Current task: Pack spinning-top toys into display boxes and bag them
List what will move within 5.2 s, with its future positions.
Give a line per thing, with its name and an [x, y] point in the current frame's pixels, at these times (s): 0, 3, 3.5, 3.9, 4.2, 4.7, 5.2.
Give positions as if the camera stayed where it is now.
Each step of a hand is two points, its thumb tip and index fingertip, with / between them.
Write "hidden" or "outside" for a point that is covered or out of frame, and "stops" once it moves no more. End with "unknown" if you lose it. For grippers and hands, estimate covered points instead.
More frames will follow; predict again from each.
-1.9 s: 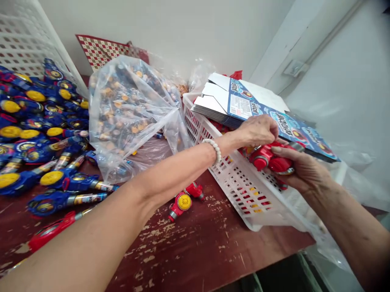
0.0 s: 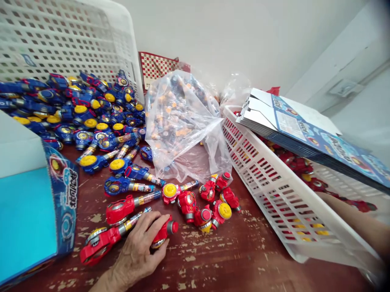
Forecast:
red spinning-top toy body: [163, 232] hidden hidden hidden [105, 249] [88, 264] [81, 284]
blue-capped tube handle: hidden hidden hidden [197, 153] [178, 160] [132, 242] [113, 254]

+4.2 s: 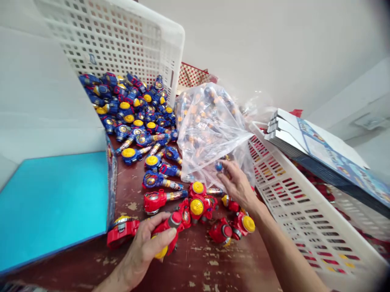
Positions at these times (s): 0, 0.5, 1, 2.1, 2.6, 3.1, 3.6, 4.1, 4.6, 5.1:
red spinning-top toy body: [166, 235] [162, 248] [154, 265] [169, 274] [171, 274] [173, 260] [172, 249] [171, 255] [169, 263] [169, 263]
red spinning-top toy body: [183, 211] [183, 211] [183, 211] [183, 211] [183, 211] [183, 211] [183, 211] [186, 214] [181, 205] [170, 219]
blue-capped tube handle: [219, 167] [192, 230] [195, 233] [201, 261] [191, 262] [198, 253] [192, 244] stops
blue-capped tube handle: hidden [227, 173] [227, 173] [227, 173] [227, 173] [227, 173] [227, 173] [226, 168] [221, 213] [206, 229]
left hand: [176, 228]/[178, 221] [176, 239]/[176, 227] [172, 244]/[177, 236] [177, 269]/[179, 269] [175, 267]/[178, 264] [177, 257]/[182, 251] [172, 244]/[179, 236] [189, 226]/[190, 203] [186, 217]/[187, 192] [176, 215]/[185, 207]
right hand: [218, 176]/[214, 164] [193, 239]/[185, 224] [192, 239]/[192, 227] [193, 267]/[193, 264] [189, 259]/[189, 269] [193, 257]/[191, 248] [205, 245]/[197, 230] [224, 171]/[225, 167] [221, 216]/[218, 204] [204, 238]/[203, 224]

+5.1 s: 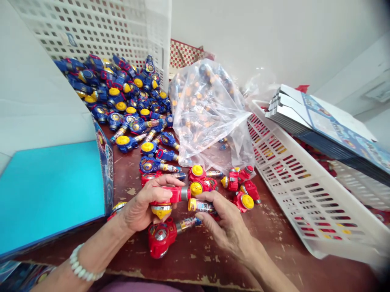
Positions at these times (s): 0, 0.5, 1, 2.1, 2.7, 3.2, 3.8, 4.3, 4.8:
red spinning-top toy body: [166, 199] [167, 209] [162, 207] [141, 199] stops
red spinning-top toy body: [200, 188] [200, 188] [200, 188] [201, 184] [180, 180] [172, 192] [169, 179] [170, 170] [166, 170]
blue-capped tube handle: [202, 206] [204, 214] [192, 211] [176, 193] stops
blue-capped tube handle: hidden hidden hidden hidden [213, 194] [200, 202] [195, 194] [179, 176] [183, 174]
left hand: [170, 194]/[180, 187] [177, 214]/[185, 202] [169, 213]/[178, 200] [198, 189]/[200, 177] [193, 177]/[186, 178] [188, 198]/[181, 190] [182, 182]/[173, 176] [175, 170]/[169, 161] [223, 219]/[231, 197]
right hand: [200, 214]/[198, 201] [198, 220]/[195, 211] [191, 217]/[187, 209] [212, 147]/[213, 141] [213, 201]/[210, 187] [202, 200]/[205, 213] [194, 198]/[191, 190] [204, 147]/[202, 149] [200, 147]/[202, 144]

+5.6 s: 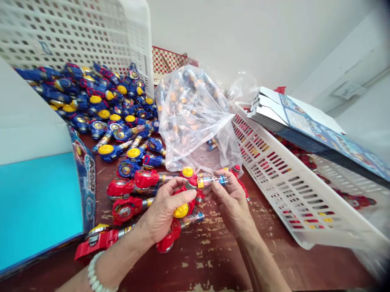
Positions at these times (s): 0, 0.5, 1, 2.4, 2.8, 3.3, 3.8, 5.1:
red spinning-top toy body: [182, 201] [174, 205] [172, 213] [153, 195] stops
red spinning-top toy body: [199, 195] [199, 195] [199, 195] [199, 195] [211, 193] [197, 198] [181, 207] hidden
blue-capped tube handle: [212, 181] [206, 196] [198, 210] hidden [178, 187] stops
blue-capped tube handle: hidden hidden hidden hidden [220, 153] [223, 188] [208, 205] [202, 199]
left hand: [197, 191]/[193, 184] [190, 209]/[191, 205] [184, 221]/[182, 220] [190, 192]/[201, 184] [204, 194]/[211, 187] [205, 207]/[206, 192] [181, 206]/[192, 204] [196, 207]/[192, 193]
right hand: [215, 182]/[216, 174] [203, 197]/[207, 192] [200, 218]/[196, 208] [208, 150]/[207, 147] [221, 151]/[222, 142] [228, 187]/[226, 178] [209, 207]/[207, 202] [228, 206]/[233, 193]

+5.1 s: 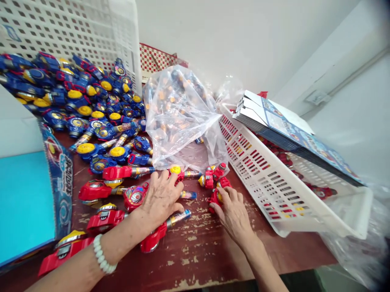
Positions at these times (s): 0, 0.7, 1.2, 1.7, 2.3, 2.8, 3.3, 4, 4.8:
red spinning-top toy body: [218, 197] [197, 198] [142, 170] [145, 171] [149, 187] [139, 213] [136, 230] [129, 240] [132, 234]
blue-capped tube handle: hidden hidden hidden hidden [191, 159] [188, 200] [183, 218] [179, 232] [179, 227]
left hand: [182, 204]/[179, 190] [204, 213]/[207, 182] [144, 163]/[147, 163] [149, 160]/[157, 169] [166, 179]/[163, 179] [167, 218]/[167, 205] [154, 231]/[163, 221] [148, 247]/[159, 230] [147, 242]/[158, 228]
right hand: [213, 202]/[218, 189] [203, 187]/[195, 188] [191, 130]/[192, 130] unknown

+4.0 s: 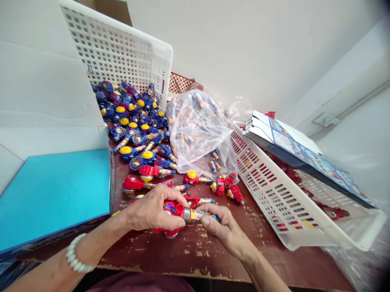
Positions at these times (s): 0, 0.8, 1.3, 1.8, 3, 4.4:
red spinning-top toy body: [174, 211] [174, 210] [174, 209] [175, 196] [175, 175] hidden
red spinning-top toy body: [230, 180] [230, 180] [230, 180] [230, 180] [236, 176] [174, 189]
blue-capped tube handle: [203, 216] [202, 214] [195, 212] [199, 198] [192, 185] hidden
left hand: [181, 222]/[187, 214] [180, 220]/[186, 213] [180, 214]/[186, 210] [179, 203]/[186, 199] [186, 186]/[188, 174] [186, 189]/[183, 186]
right hand: [202, 217]/[194, 217] [200, 213]/[193, 217] [200, 208]/[197, 216] [203, 199]/[198, 201] [237, 173]/[237, 170] [199, 194]/[195, 187]

